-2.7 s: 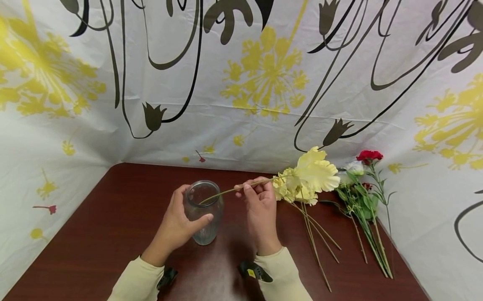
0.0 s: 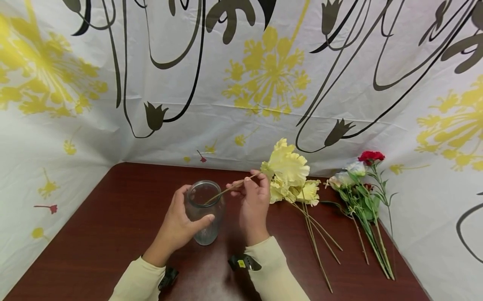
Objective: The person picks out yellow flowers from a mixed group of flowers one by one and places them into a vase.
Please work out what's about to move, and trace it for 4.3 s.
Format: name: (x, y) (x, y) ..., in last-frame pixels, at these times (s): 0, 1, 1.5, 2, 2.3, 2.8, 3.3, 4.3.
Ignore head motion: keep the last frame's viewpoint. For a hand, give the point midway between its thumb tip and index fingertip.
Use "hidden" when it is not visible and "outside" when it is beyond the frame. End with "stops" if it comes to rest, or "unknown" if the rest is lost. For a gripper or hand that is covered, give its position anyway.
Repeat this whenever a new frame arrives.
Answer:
yellow flower with long stem: (287, 165) (251, 149) (247, 148) stops
yellow flower with long stem: hidden (294, 178) (294, 178) (294, 178) (294, 178) (293, 178) (299, 168) (305, 149)
right hand: (251, 175) (229, 178) (242, 186) (297, 189) (310, 201) (310, 205) (313, 193) (303, 175)

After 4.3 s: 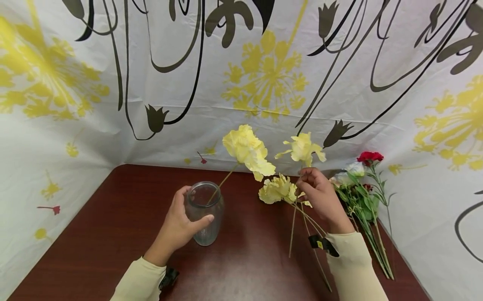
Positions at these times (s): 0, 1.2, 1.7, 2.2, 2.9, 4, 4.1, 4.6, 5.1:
yellow flower with long stem: (303, 150) (346, 166) (332, 173) (296, 165) (269, 165) (228, 173) stops
right hand: (302, 175) (314, 168) (301, 171) (271, 173) (244, 177) (252, 185) (263, 188) (295, 202) (297, 207)

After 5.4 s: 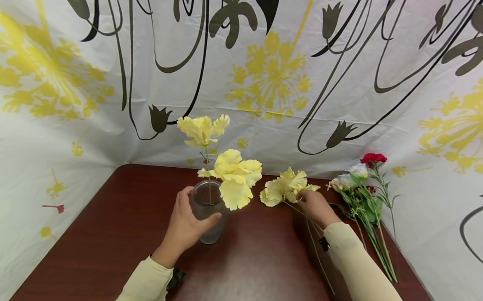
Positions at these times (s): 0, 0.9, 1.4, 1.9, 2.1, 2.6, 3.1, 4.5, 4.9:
yellow flower with long stem: (292, 183) (333, 144) (375, 154) (372, 169) (360, 171) (329, 168) (293, 167) (230, 171) (230, 171)
right hand: (301, 201) (316, 168) (339, 164) (333, 169) (321, 170) (293, 170) (261, 171) (251, 196) (290, 199)

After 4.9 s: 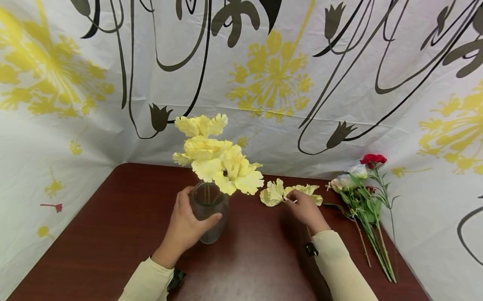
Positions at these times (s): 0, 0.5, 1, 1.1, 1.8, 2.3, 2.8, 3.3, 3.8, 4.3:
yellow flower with long stem: (272, 193) (272, 194) (273, 194) (273, 193) (291, 160) (320, 153) (347, 161) (366, 174) (323, 172) (282, 162)
right hand: (290, 199) (292, 208) (295, 207) (295, 205) (300, 184) (306, 173) (316, 171) (321, 174) (290, 175) (260, 177)

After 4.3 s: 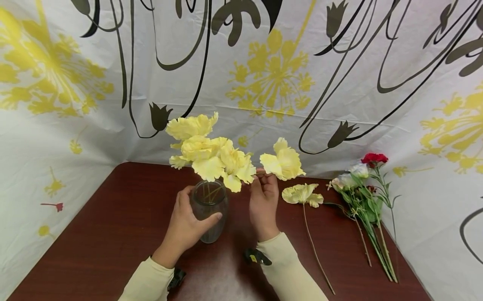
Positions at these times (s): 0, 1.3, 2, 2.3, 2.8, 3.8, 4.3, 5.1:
yellow flower with long stem: (282, 161) (249, 166) stops
yellow flower with long stem: (303, 195) (303, 195) (303, 195) (301, 195) (302, 182) (340, 154) (373, 169) (303, 179)
right hand: (260, 177) (258, 191) (312, 211) (310, 213) (306, 202) (314, 171) (333, 173) (274, 178)

